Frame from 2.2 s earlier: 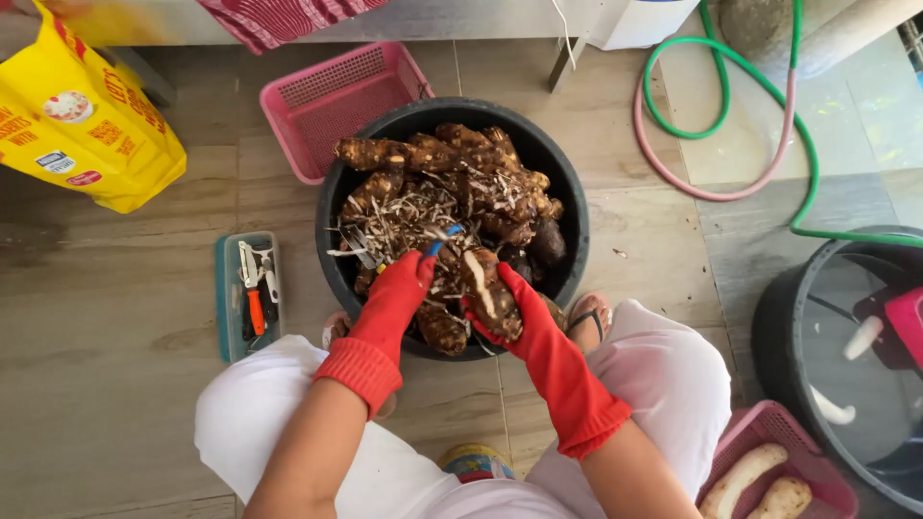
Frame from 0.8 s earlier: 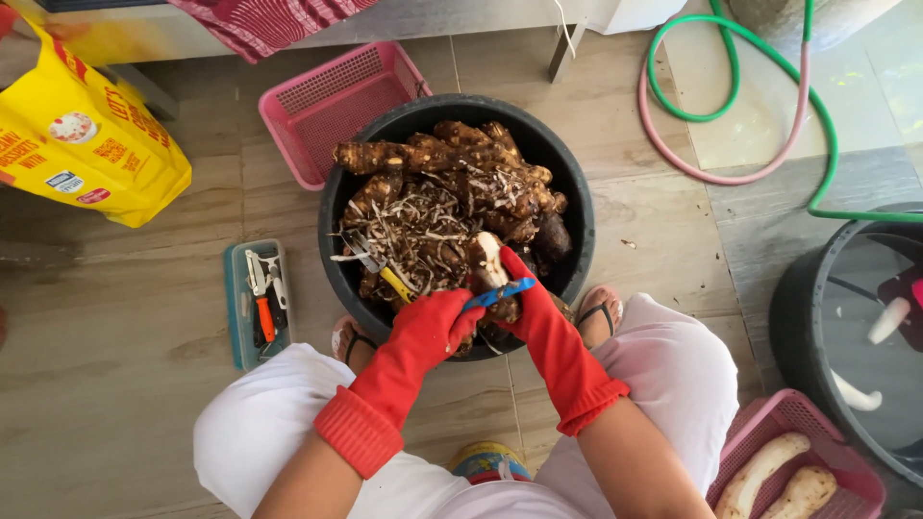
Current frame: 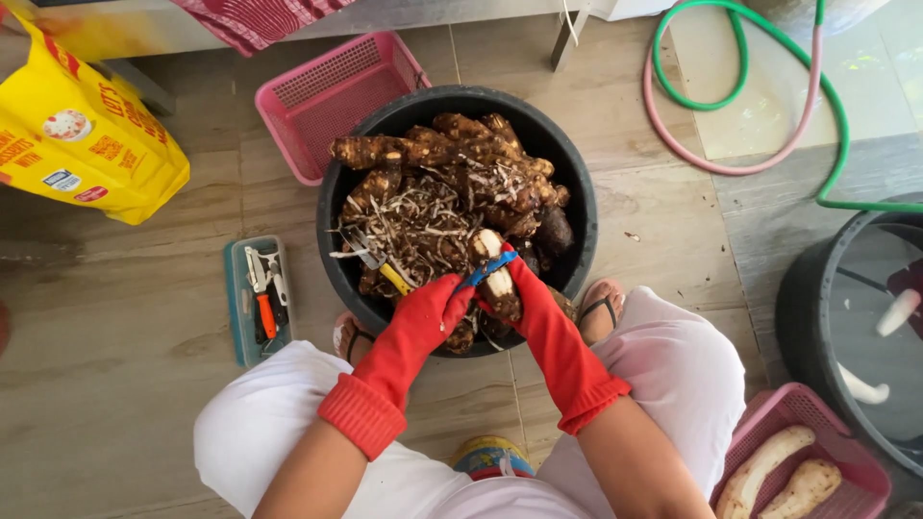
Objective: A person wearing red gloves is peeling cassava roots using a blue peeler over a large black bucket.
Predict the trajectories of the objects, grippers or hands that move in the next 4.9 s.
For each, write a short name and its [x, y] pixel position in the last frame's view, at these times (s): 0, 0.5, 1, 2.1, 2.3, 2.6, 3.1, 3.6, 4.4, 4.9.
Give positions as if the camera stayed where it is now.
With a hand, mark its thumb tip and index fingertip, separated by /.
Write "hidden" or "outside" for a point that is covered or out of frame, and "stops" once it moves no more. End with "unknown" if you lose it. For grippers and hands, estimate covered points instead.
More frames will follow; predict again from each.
blue peeler: [480, 274] [456, 254] [445, 248] [426, 237] [466, 264] [472, 270] [478, 286] [442, 243] [473, 272] [462, 259]
left hand: [470, 299]/[464, 285] [447, 276]/[448, 285] [445, 263]/[434, 264] [426, 252]/[419, 257] [462, 286]/[458, 285] [465, 288]/[453, 278] [471, 303]/[461, 301] [440, 266]/[432, 270] [468, 293]/[455, 286] [460, 277]/[449, 277]
right hand: [511, 244]/[484, 266] [509, 259]/[490, 262] [503, 260]/[468, 280] [507, 253]/[485, 277] [510, 245]/[484, 269] [508, 254]/[479, 268] [507, 245]/[488, 264] [507, 250]/[485, 276] [507, 248]/[482, 274] [515, 254]/[492, 274]

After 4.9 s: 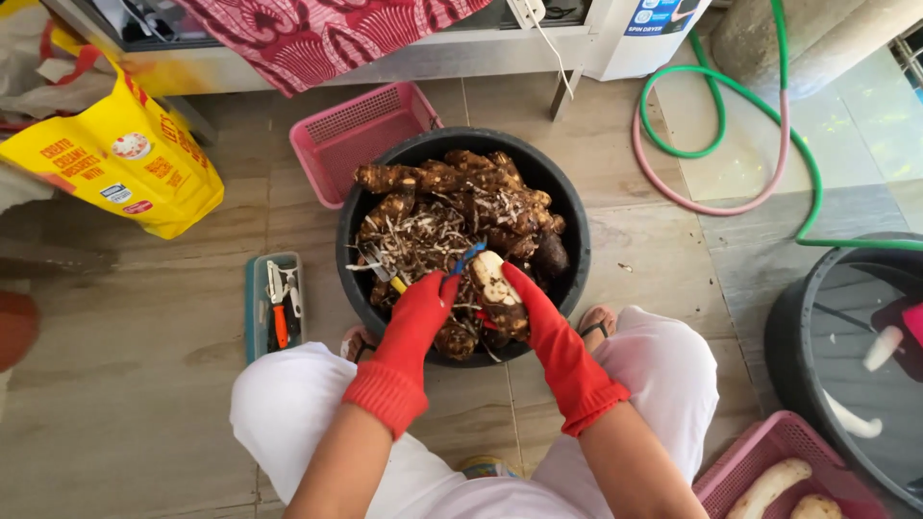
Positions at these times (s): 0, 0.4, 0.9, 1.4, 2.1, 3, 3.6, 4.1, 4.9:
blue peeler: [461, 264] [468, 263] [471, 267] [432, 283] [445, 266] [450, 285] [452, 294] [472, 316] [464, 306]
short cassava root: [499, 293] [498, 297] [500, 297] [485, 305] [488, 309] [478, 317] stops
left hand: [459, 278]/[449, 282] [463, 285]/[458, 296] [465, 289]/[462, 297] [436, 300]/[434, 304] [440, 284]/[438, 286] [445, 302]/[438, 305] [450, 317]/[440, 311] [465, 339]/[454, 327] [458, 329]/[447, 323]
right hand: [508, 260]/[488, 281] [494, 269]/[495, 271] [503, 261]/[491, 277] [495, 274]/[479, 292] [495, 279]/[488, 289] [482, 288]/[474, 306] [487, 281]/[479, 301] [498, 288]/[479, 303] [491, 280]/[475, 303]

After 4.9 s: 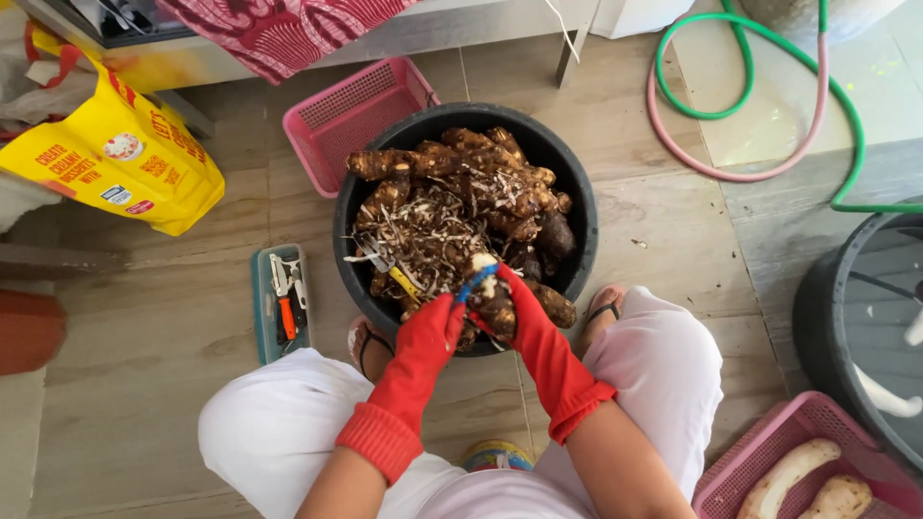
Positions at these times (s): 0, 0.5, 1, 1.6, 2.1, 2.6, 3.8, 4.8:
blue peeler: [469, 287] [465, 277] [442, 255] [465, 276] [457, 271] [442, 262] [440, 259] [437, 277]
short cassava root: [492, 298] [494, 294] [492, 299] [488, 301] [489, 298] [487, 302] [483, 309] [477, 286]
left hand: [463, 311]/[453, 305] [464, 303]/[456, 299] [438, 277]/[433, 279] [465, 297]/[452, 289] [457, 298]/[451, 291] [442, 283]/[437, 282] [435, 279]/[435, 286] [435, 292]/[433, 294]
right hand: [495, 259]/[482, 283] [504, 259]/[485, 277] [494, 262]/[478, 291] [481, 270]/[479, 274] [494, 261]/[479, 283] [491, 264]/[487, 295] [489, 275]/[505, 301] [455, 311]/[466, 277]

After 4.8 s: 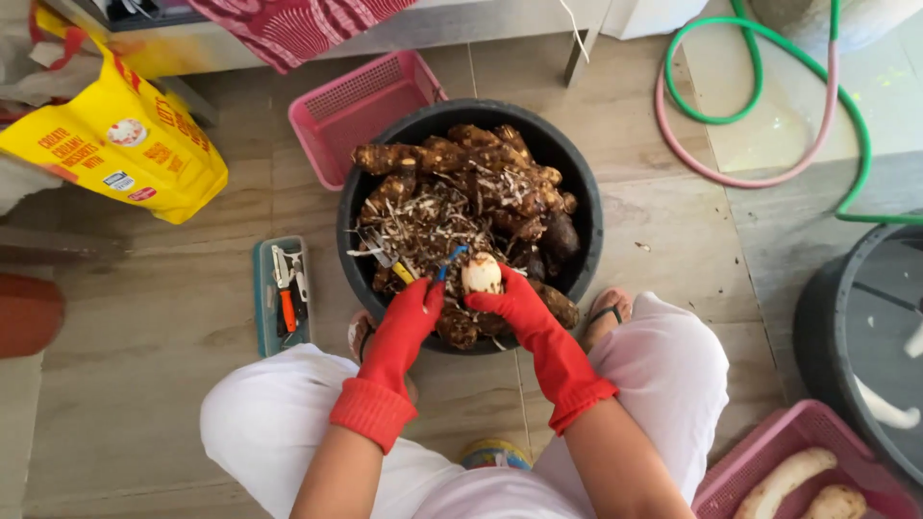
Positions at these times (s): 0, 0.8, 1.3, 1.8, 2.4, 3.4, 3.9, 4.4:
blue peeler: [443, 270] [425, 261] [466, 271] [455, 262] [460, 272] [453, 270] [432, 260] [451, 272]
short cassava root: [483, 280] [485, 269] [483, 281] [486, 288] [487, 291] [471, 303] [482, 298] [478, 287]
left hand: [441, 285]/[438, 287] [443, 261]/[440, 266] [463, 293]/[450, 291] [454, 287]/[446, 289] [461, 294]/[450, 298] [437, 303]/[437, 295] [434, 274]/[450, 273] [451, 287]/[445, 292]
right hand: [461, 304]/[472, 270] [516, 242]/[500, 243] [485, 272]/[493, 255] [480, 284]/[490, 260] [479, 283]/[491, 259] [474, 300]/[478, 279] [484, 288]/[489, 287] [486, 278]/[479, 291]

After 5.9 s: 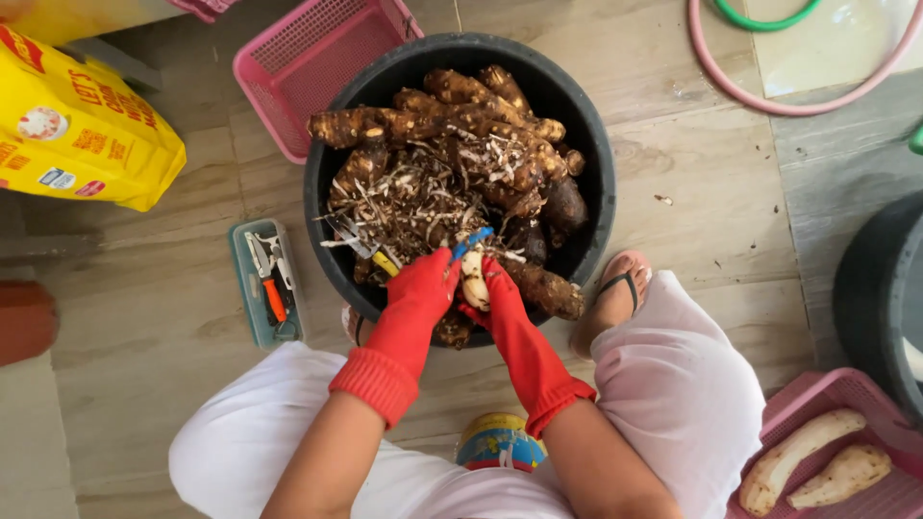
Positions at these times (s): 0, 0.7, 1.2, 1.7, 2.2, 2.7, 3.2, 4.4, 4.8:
blue peeler: [463, 248] [445, 239] [463, 278] [453, 259] [437, 248] [446, 250] [446, 248] [452, 245] [440, 263]
left hand: [459, 263]/[447, 271] [438, 257]/[433, 257] [461, 299]/[448, 289] [450, 280]/[442, 282] [440, 267]/[431, 270] [446, 266]/[437, 265] [443, 263]/[434, 267] [444, 258]/[436, 265] [441, 285]/[437, 287]
right hand: [491, 263]/[476, 261] [488, 267]/[468, 271] [485, 261]/[499, 295] [491, 269]/[471, 284] [474, 269]/[478, 276] [484, 267]/[477, 281] [482, 264]/[478, 280] [486, 263]/[477, 280] [481, 267]/[465, 287]

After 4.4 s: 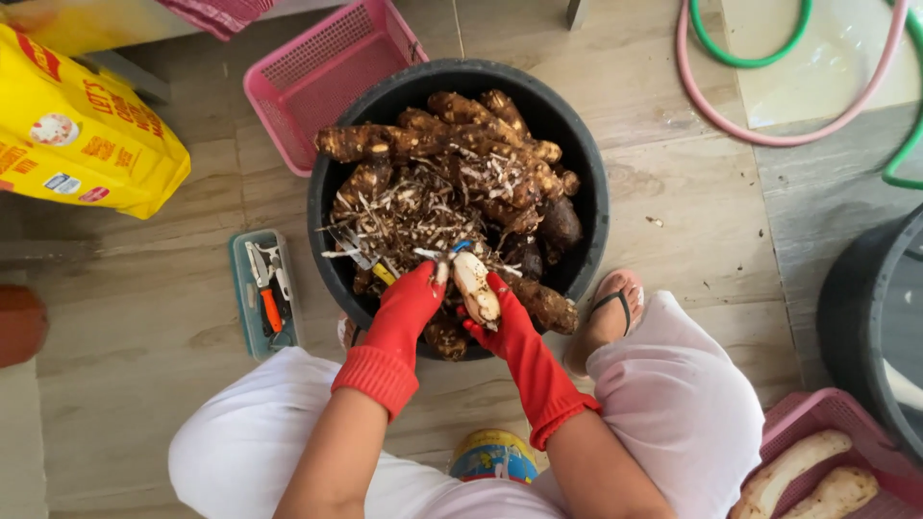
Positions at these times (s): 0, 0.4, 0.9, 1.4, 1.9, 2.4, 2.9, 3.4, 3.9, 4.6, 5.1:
blue peeler: [451, 254] [440, 271] [442, 264] [439, 265] [463, 281] [455, 269] [464, 281] [453, 253] [449, 263] [441, 261] [444, 255]
left hand: [444, 267]/[436, 273] [441, 293]/[436, 295] [444, 282]/[439, 283] [443, 281]/[442, 285] [459, 299]/[447, 304] [455, 283]/[447, 285] [461, 302]/[456, 300] [450, 271]/[445, 271] [446, 282]/[438, 286] [439, 278]/[436, 282] [442, 270]/[435, 269]

